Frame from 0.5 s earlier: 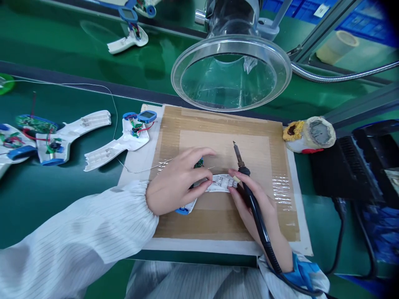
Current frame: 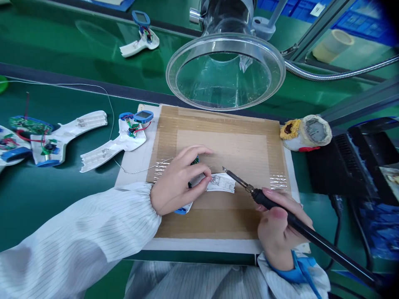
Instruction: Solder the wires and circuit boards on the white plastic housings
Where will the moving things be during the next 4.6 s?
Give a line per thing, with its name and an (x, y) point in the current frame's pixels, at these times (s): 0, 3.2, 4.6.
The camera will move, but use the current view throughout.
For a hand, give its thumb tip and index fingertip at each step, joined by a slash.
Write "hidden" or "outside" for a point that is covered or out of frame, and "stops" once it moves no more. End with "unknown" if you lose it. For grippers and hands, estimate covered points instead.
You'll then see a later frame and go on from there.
black soldering iron: (277, 210) (274, 192) (285, 202)
white plastic housing with circuit board: (203, 182) (119, 30) (119, 30)
white plastic housing with circuit board: hidden (189, 196) (203, 190)
left hand: (208, 173)/(208, 181) (146, 233)/(160, 234) (203, 177)/(205, 184)
right hand: (268, 205)/(254, 193) (244, 193)/(265, 173) (272, 198)/(263, 182)

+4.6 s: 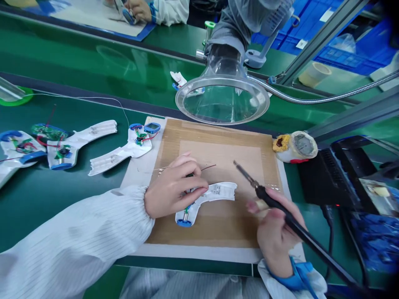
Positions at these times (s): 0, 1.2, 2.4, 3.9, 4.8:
black soldering iron: (277, 208) (272, 224) (245, 203) (267, 212) (247, 205)
left hand: (203, 183)/(205, 191) (203, 181)/(206, 187) (212, 168)/(215, 174) (208, 185)/(209, 191) (208, 186)/(206, 190)
right hand: (266, 204)/(258, 189) (271, 220)/(254, 212) (229, 196)/(228, 181) (254, 209)/(253, 190) (228, 197)/(229, 183)

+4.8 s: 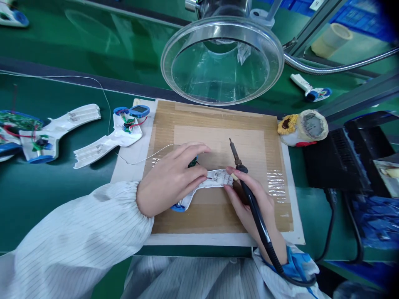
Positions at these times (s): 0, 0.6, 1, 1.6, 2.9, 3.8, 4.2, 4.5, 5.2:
black soldering iron: (248, 193) (248, 193) (247, 191) (243, 191) (271, 203) (275, 201) (276, 199) (240, 188) (274, 199)
right hand: (228, 185)/(229, 171) (229, 185)/(227, 171) (223, 185)/(230, 168) (220, 184)/(224, 168) (259, 193)/(248, 193) (269, 191)/(254, 188) (272, 191)/(257, 185) (224, 182)/(222, 168) (268, 192)/(254, 187)

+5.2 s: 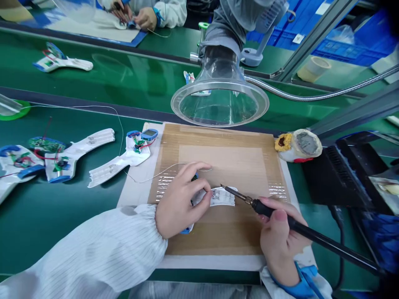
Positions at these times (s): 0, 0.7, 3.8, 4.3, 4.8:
black soldering iron: (277, 217) (282, 207) hidden hidden hidden
white plastic housing with circuit board: (206, 198) (206, 199) (192, 94) stops
white plastic housing with circuit board: (62, 62) (62, 62) (62, 62) (133, 79) (207, 240)
left hand: (206, 189)/(209, 199) (207, 189)/(210, 198) (118, 104)/(117, 99) (143, 109)/(142, 108) (183, 231)/(183, 234)
right hand: (271, 209)/(257, 205) (279, 203)/(265, 194) unknown

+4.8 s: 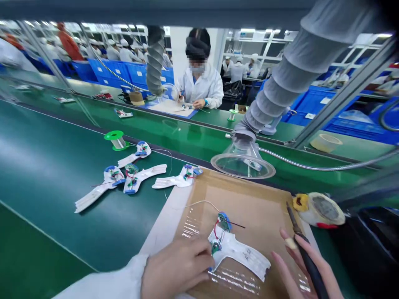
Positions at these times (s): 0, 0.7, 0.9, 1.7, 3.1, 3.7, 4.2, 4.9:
black soldering iron: hidden (271, 254) (308, 271) (293, 268) (291, 266) (283, 248) (302, 268) (298, 281)
white plastic housing with circuit board: (234, 248) (228, 230) (231, 226) (231, 226) (229, 227) (229, 227) (229, 232) (230, 232)
thin silver solder wire: (167, 191) (180, 170) (181, 171) (181, 172) (176, 170) stops
left hand: (206, 260)/(205, 265) (227, 219)/(228, 225) (228, 222)/(229, 229) (228, 220)/(228, 225) (226, 202)/(229, 206) (230, 210)/(238, 214) (231, 226)/(233, 235) (232, 225)/(233, 233)

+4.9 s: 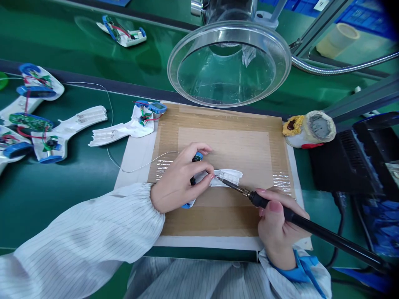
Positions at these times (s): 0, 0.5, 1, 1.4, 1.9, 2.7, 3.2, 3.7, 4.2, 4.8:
black soldering iron: (277, 209) (258, 190) (252, 191) (282, 210) (286, 208) (260, 193) (266, 193) (271, 193) (276, 193) (257, 203)
white plastic housing with circuit board: (208, 178) (207, 178) (207, 179) (206, 179) (206, 179) (147, 176) (113, 21) stops
white plastic housing with circuit board: hidden hidden hidden hidden hidden outside outside outside (114, 175) (204, 194)
thin silver solder wire: (112, 117) (112, 117) (112, 117) (112, 117) (112, 117) (112, 117) (112, 117) (112, 117) (112, 117) (99, 117)
left hand: (209, 171)/(211, 179) (209, 171)/(211, 179) (210, 172)/(207, 180) (210, 170)/(212, 178) (210, 170)/(212, 178) (159, 159)/(153, 152) (58, 4)/(56, 20) (70, 15)/(57, 6) (56, 201)/(97, 198) (177, 159)/(188, 161)
right hand: (264, 198)/(252, 195) (238, 184)/(240, 170) (232, 184)/(233, 169) (270, 203)/(257, 193) (268, 198)/(259, 187) (231, 204)/(248, 189) unknown

